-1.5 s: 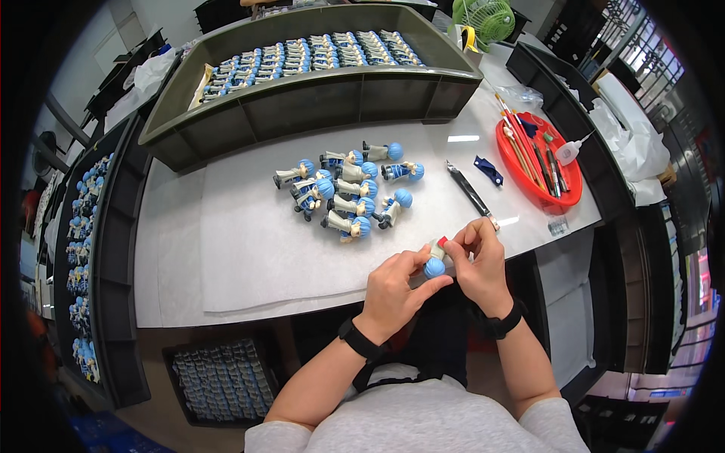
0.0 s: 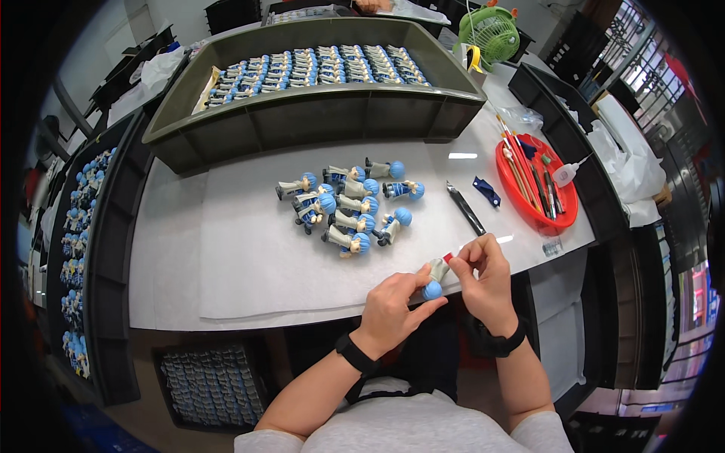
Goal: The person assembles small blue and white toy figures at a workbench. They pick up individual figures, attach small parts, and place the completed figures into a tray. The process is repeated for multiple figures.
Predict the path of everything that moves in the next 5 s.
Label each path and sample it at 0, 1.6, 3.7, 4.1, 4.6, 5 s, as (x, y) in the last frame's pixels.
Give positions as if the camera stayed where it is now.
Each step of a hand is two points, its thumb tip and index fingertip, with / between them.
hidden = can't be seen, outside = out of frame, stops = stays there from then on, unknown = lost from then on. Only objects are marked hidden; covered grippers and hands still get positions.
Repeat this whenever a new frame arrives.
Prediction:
small red block: (447, 257) (451, 272) (445, 257) (445, 250) (443, 250) (443, 256)
left hand: (441, 302)/(428, 281) (434, 299)/(432, 283) (448, 303)/(433, 281) (443, 300)/(433, 286) (445, 296)/(434, 276) (446, 297)/(435, 254)
right hand: (452, 258)/(467, 259) (454, 275)/(475, 275) (451, 260)/(476, 262) (449, 255)/(475, 255) (448, 255)/(471, 260) (447, 257)/(468, 261)

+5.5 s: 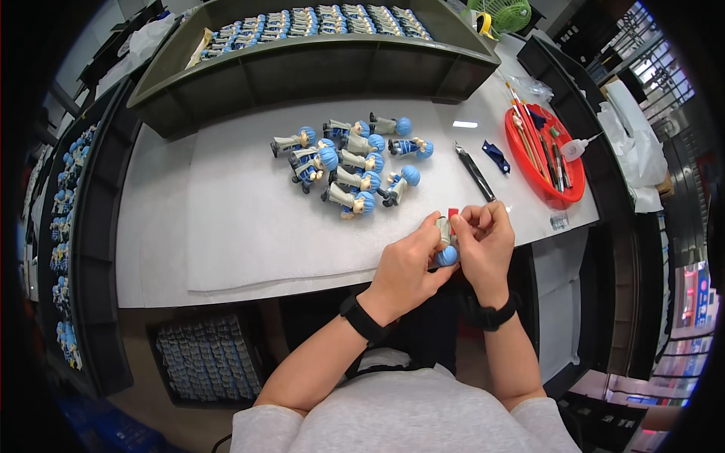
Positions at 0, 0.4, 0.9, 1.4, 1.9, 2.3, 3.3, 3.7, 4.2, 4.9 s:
small red block: (453, 213) (473, 221) (471, 201) (443, 212) stops
blue-haired toy figure: (445, 242) (446, 242) (446, 238) (422, 248) (450, 257) (495, 276) (510, 311) (511, 305) hidden hidden
blue-haired toy figure: (400, 186) (400, 186) (400, 186) (400, 186) (400, 186) (400, 186) (400, 186) (400, 186) (400, 186) (437, 237)
left hand: (455, 263)/(443, 224) (454, 267)/(445, 215) (450, 262)/(440, 216) (407, 226)/(409, 238) (434, 253)/(437, 225) (445, 269)/(457, 248) (398, 228)/(400, 211) (396, 236)/(402, 221) (447, 263)/(455, 248) (435, 227)/(437, 204)
right hand: (457, 219)/(477, 227) (475, 217)/(495, 226) (476, 196)/(495, 196) (460, 240)/(425, 240) (440, 290)/(466, 247) (492, 288)/(501, 263) (505, 320)/(507, 311) (506, 315)/(503, 306) (546, 285)/(547, 276) (462, 264)/(437, 246)

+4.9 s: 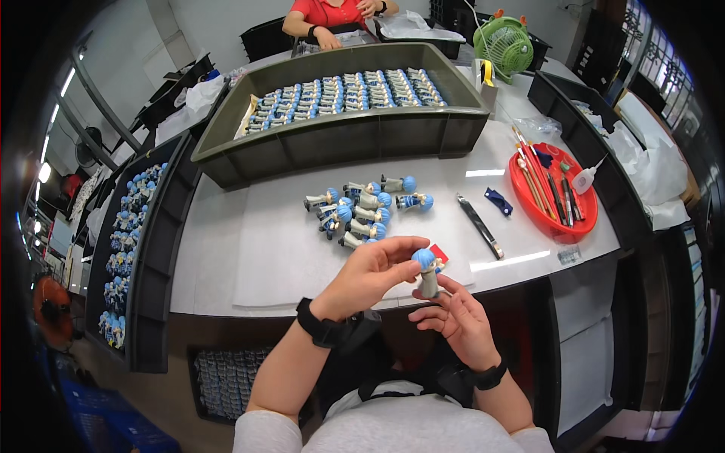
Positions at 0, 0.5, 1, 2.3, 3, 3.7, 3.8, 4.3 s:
blue-haired toy figure: (427, 273) (408, 294) (410, 290) (499, 297) (547, 353) hidden hidden hidden
left hand: (419, 264)/(427, 246) (389, 280)/(401, 263) (393, 288)/(398, 264) (406, 283)/(413, 263) (387, 263)/(387, 249) (413, 277)/(420, 268) (423, 290)/(432, 279) (421, 202)/(427, 194)
right hand: (451, 296)/(432, 282) (426, 307)/(421, 291) (414, 318)/(434, 285) (505, 309)/(508, 291) (544, 359)/(550, 354) (560, 354)/(564, 347) (572, 338)/(575, 331) (508, 307)/(510, 295)

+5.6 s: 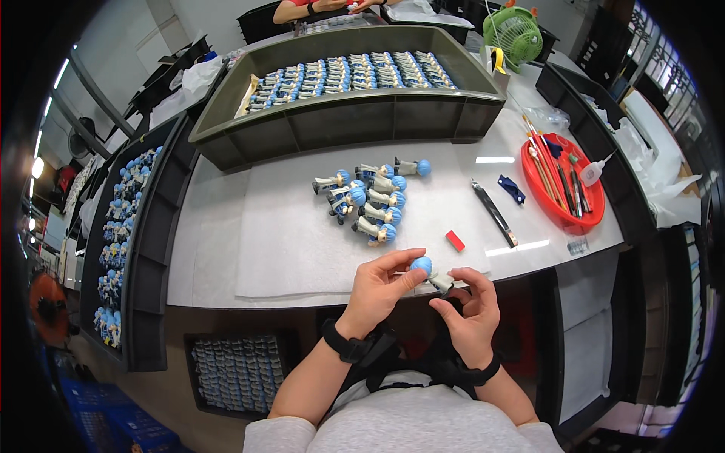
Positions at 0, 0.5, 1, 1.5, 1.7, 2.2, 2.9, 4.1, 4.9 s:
blue-haired toy figure: (434, 276) (436, 273) (435, 272) (454, 278) (515, 275) (563, 342) hidden hidden hidden
blue-haired toy figure: (412, 168) (412, 168) (412, 168) (412, 168) (412, 168) (412, 168) (412, 168) (437, 282) (431, 286)
left hand: (421, 273)/(425, 251) (417, 266)/(425, 250) (417, 265)/(422, 248) (438, 283)/(443, 258) (416, 265)/(423, 247) (399, 253)/(404, 238) (436, 267)/(445, 254) (441, 273)/(438, 254) (415, 273)/(425, 254)
right hand: (435, 301)/(462, 268) (441, 299)/(474, 259) (444, 299)/(470, 263) (459, 293)/(464, 273) (522, 287)/(525, 274) (561, 345)/(564, 347) (564, 342)/(568, 339) (467, 288)/(433, 286) (452, 300)/(448, 278)

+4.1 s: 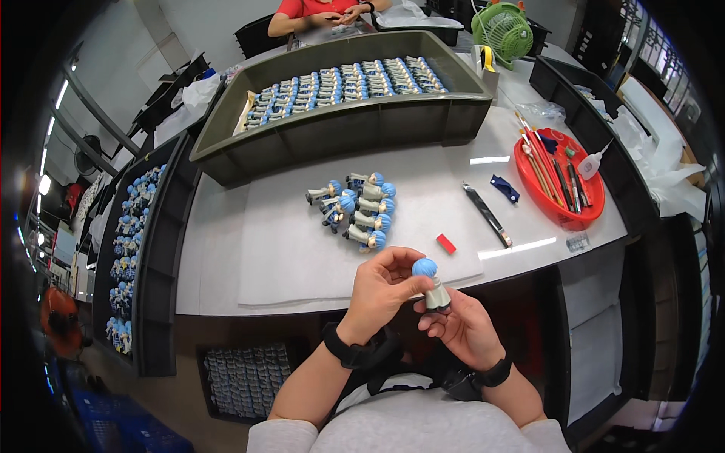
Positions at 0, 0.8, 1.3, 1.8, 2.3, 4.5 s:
left hand: (428, 276)/(427, 257) (405, 277)/(415, 258) (408, 281)/(415, 258) (413, 284)/(425, 266) (413, 289)/(421, 264) (416, 272)/(420, 259)
right hand: (458, 290)/(425, 290) (443, 303)/(441, 281) (432, 314)/(464, 271) (430, 314)/(464, 269) (439, 315)/(464, 275) (596, 308)/(596, 296)

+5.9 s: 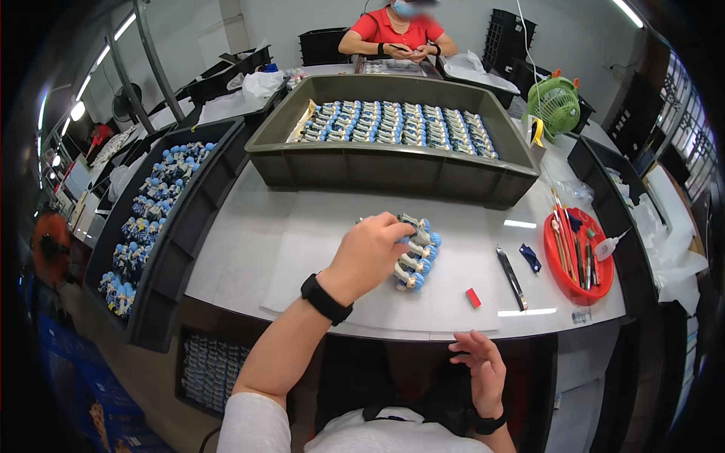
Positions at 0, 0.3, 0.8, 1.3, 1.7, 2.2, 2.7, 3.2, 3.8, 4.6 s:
blue-haired toy figure: (401, 237) (444, 335) (444, 340) (447, 339) (451, 346) (466, 342) (587, 382) (554, 399) hidden hidden
blue-haired toy figure: (408, 277) (408, 277) (408, 277) (408, 277) (408, 277) (408, 277) (408, 277) (408, 277) (408, 277) (437, 324)
left hand: (403, 252)/(410, 236) (443, 320)/(448, 312) (437, 331)/(444, 313) (435, 337)/(440, 314) (439, 340)/(446, 334) (455, 354)/(464, 333) (432, 317)/(435, 303) (428, 318)/(433, 305) (447, 317)/(459, 306) (430, 314)/(434, 301)
right hand: (484, 364)/(473, 331) (464, 347)/(446, 331) (454, 358)/(461, 335) (445, 362)/(467, 336) (449, 366)/(476, 334) (463, 356)/(471, 339) (583, 388)/(588, 386) (549, 403)/(553, 403) (589, 371)/(593, 366) (465, 340)/(444, 326)

